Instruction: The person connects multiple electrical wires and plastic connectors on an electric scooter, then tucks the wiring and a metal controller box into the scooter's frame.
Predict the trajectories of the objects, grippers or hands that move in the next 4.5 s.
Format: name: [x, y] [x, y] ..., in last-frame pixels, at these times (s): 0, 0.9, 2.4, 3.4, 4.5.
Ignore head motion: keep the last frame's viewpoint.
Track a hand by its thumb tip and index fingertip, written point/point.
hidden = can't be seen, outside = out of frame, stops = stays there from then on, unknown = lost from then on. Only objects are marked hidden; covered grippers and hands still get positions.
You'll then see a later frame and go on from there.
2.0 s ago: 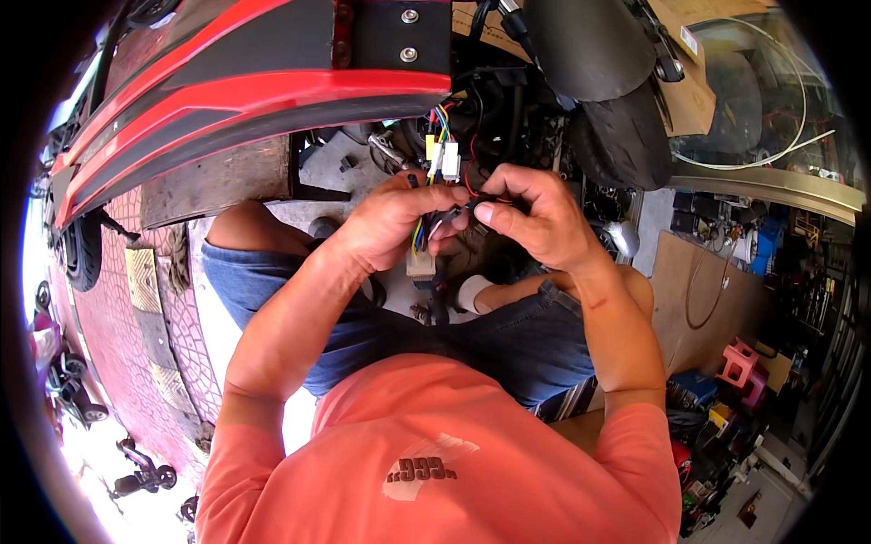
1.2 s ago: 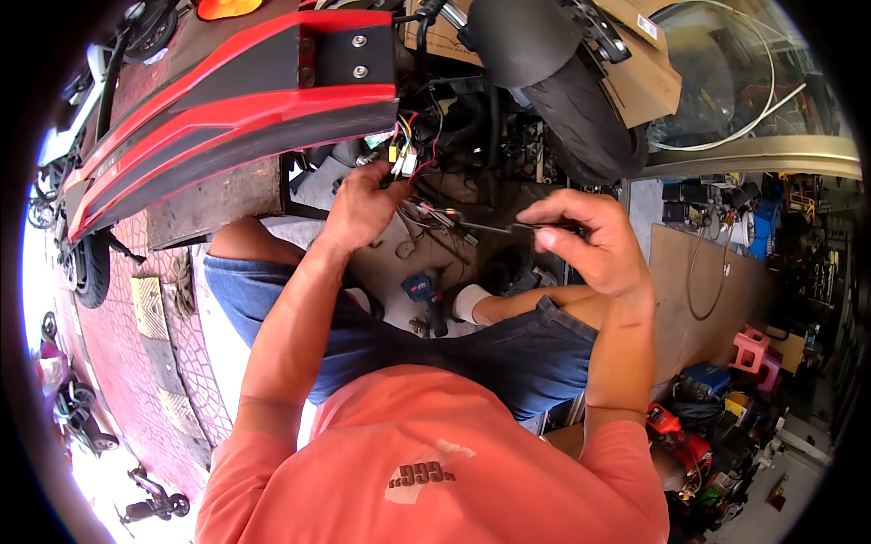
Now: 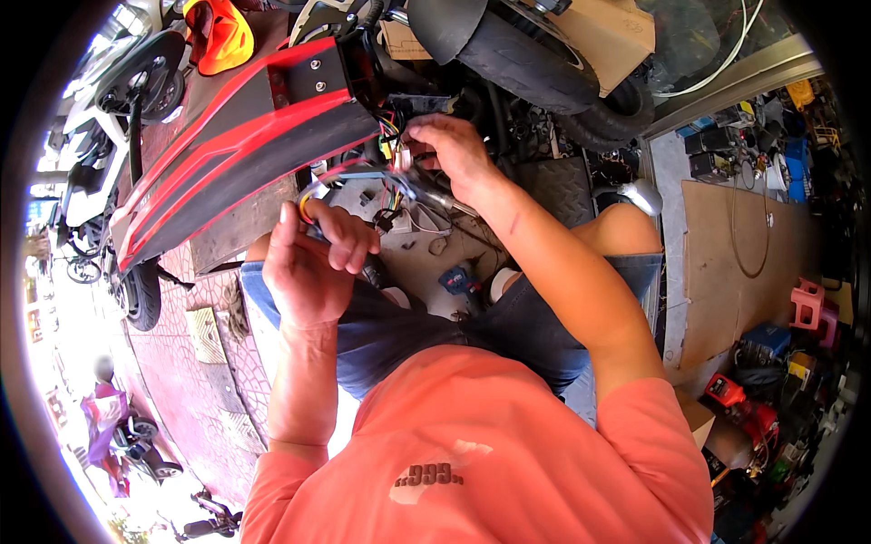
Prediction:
multicolored scooter wire bundle with connectors: [397, 152] [402, 155] [417, 153] [409, 156] [399, 156]
left hand: [282, 204]/[329, 240] [532, 192]/[514, 180] [423, 180]/[414, 184] [424, 196]/[420, 185] [415, 192]/[428, 213]
right hand: [412, 133]/[405, 131] [441, 127]/[435, 121] [452, 131]/[449, 120] [438, 134]/[433, 137] [416, 137]/[416, 143]

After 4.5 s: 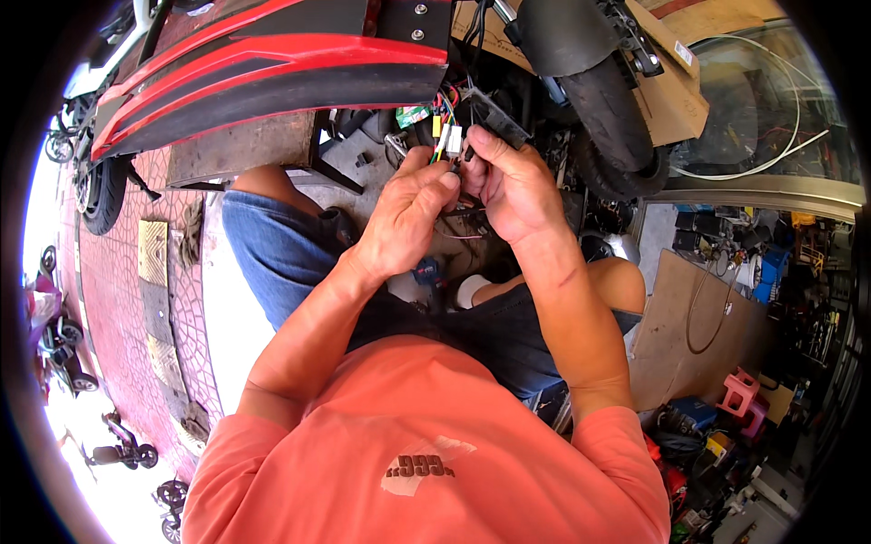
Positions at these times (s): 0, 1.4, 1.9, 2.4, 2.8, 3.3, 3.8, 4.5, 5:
multicolored scooter wire bundle with connectors: [449, 139] [449, 136] [447, 135] [450, 133] [450, 133] [449, 132] [436, 140] [425, 131] [428, 133]
silver metal controller box: hidden hidden hidden hidden hidden hidden [401, 241] [412, 253] [418, 254]
left hand: [453, 182]/[453, 205] [455, 177]/[461, 198] [457, 182]/[459, 193] [462, 182]/[462, 185] [458, 179]/[468, 187] [460, 178]/[466, 191] [402, 151]/[429, 159] [373, 133]/[366, 162] [377, 134]/[371, 165]
right hand: [477, 128]/[472, 133] [474, 139]/[463, 141] [468, 139]/[462, 146] [479, 137]/[470, 142] [476, 141]/[465, 148] [467, 144]/[458, 153] [495, 150]/[477, 148] [446, 204]/[439, 207] [432, 201]/[423, 198]

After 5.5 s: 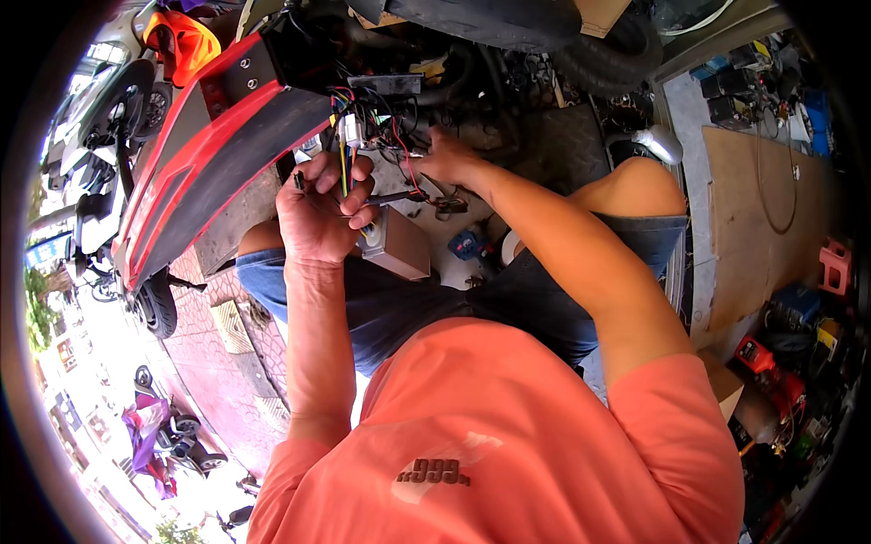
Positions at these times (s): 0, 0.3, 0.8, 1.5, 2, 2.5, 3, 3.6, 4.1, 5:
multicolored scooter wire bundle with connectors: [347, 133] [348, 136] [361, 134] [366, 120] [371, 120] [386, 109] [390, 113] [386, 114] stops
silver metal controller box: [397, 242] [385, 244] [370, 190] hidden hidden [384, 146] stops
black-sleeved adapter harness with colored wires: hidden hidden [485, 110] [460, 129] [476, 112] [506, 149] [473, 141] [467, 139] [459, 137] [449, 128]
left hand: [298, 162]/[313, 190] [315, 159]/[328, 182] [359, 148]/[364, 155] [403, 146]/[401, 134] [398, 143]/[403, 140] [433, 144]/[444, 146] [427, 145]/[450, 152] [452, 158]/[451, 154] [437, 152]/[448, 142] [419, 152]/[428, 147]
right hand: [401, 165]/[421, 146] [408, 164]/[418, 148] [485, 130]/[484, 134] [473, 152]/[445, 148] [502, 123]/[460, 105] [470, 147]/[454, 130] [462, 154]/[460, 145] [458, 130]/[454, 125] [450, 136]/[444, 128] [450, 132]/[440, 122]

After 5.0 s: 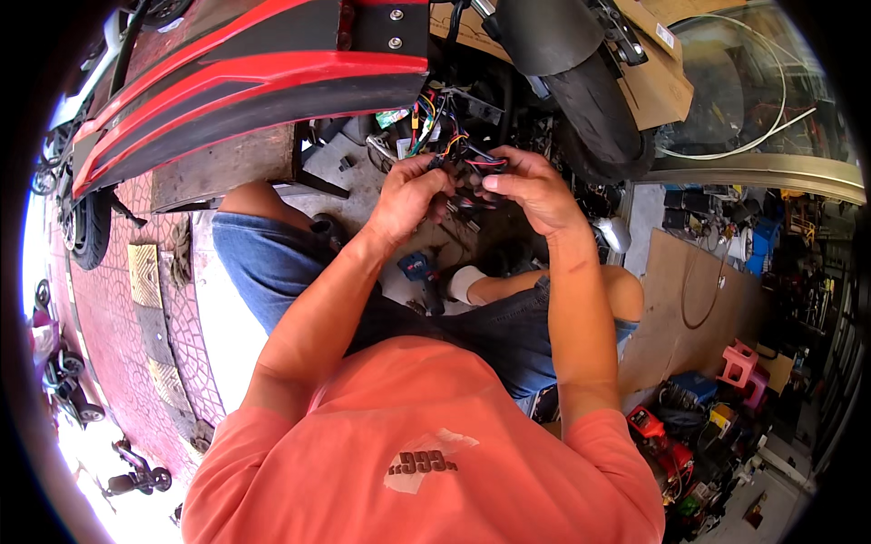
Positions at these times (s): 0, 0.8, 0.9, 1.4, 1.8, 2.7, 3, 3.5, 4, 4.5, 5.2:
black-sleeved adapter harness with colored wires: [485, 171] [474, 176] [472, 176] [480, 159] [479, 158] [489, 154] [480, 164] [485, 162] [500, 152] [495, 166] [470, 206]
left hand: [447, 179]/[454, 178] [468, 199]/[469, 200] [467, 202]/[465, 204] [453, 187]/[449, 188] [447, 186]/[447, 193] [454, 176]/[449, 191] [466, 188]/[462, 204] [471, 189]/[470, 200] [452, 147]/[459, 136] [463, 146]/[462, 142] [444, 130]/[445, 139]
right hand: [489, 177]/[477, 162] [471, 175]/[465, 169] [466, 179]/[462, 177] [469, 169]/[466, 162] [463, 168]/[462, 164] [487, 153]/[480, 153] [463, 179]/[466, 175] [489, 159]/[482, 161] [509, 149]/[496, 140] [510, 163]/[494, 154] [473, 209]/[465, 195]

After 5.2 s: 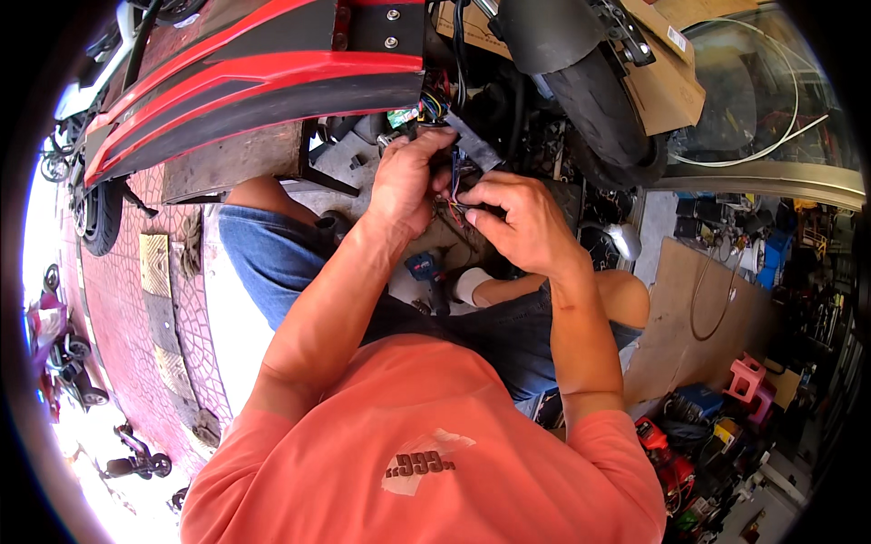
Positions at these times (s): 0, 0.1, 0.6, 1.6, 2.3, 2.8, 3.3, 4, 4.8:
multicolored scooter wire bundle with connectors: [435, 117] [438, 114] [439, 115] [448, 131] [447, 124] [441, 121] [441, 131] [439, 127] [430, 130]
black-sleeved adapter harness with colored wires: [474, 207] [475, 203] [460, 171] [463, 165] [456, 167] [451, 164] [440, 167] [441, 162] [565, 207]
left hand: [449, 130]/[450, 139] [451, 127]/[452, 136] [455, 126]/[456, 136] [452, 120]/[457, 125] [445, 117]/[450, 124] [444, 116]/[451, 122] [446, 114]/[454, 121] [448, 119]/[453, 123] [441, 112]/[450, 122]
right hand: [476, 210]/[469, 195] [469, 208]/[463, 197] [468, 152]/[460, 142] [461, 154]/[469, 143] [456, 141]/[460, 144] [462, 131]/[457, 137] [445, 147]/[448, 145] [440, 154]/[440, 164] [558, 207]/[576, 195]

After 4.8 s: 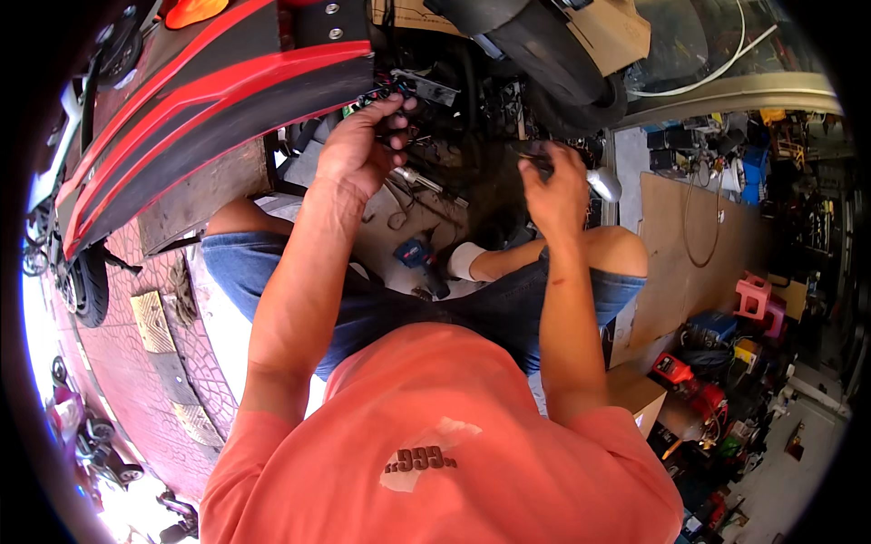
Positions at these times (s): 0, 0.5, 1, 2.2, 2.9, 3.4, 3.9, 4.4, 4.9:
short black wire lead with plug: hidden hidden hidden hidden hidden [416, 167] [446, 180] [463, 174] hidden
left hand: [395, 96]/[406, 103] [387, 96]/[398, 104] [379, 96]/[393, 105] [381, 96]/[401, 108] [380, 93]/[398, 102] [380, 94]/[397, 103] [388, 97]/[403, 106] [378, 91]/[393, 102] [382, 97]/[397, 110]
right hand: [529, 162]/[545, 147] [466, 160]/[466, 151] [445, 143]/[454, 120] [403, 152]/[408, 157] [590, 163]/[604, 163] [413, 167]/[417, 146] [459, 179]/[476, 179] [501, 171]/[486, 152] [453, 137]/[451, 144]

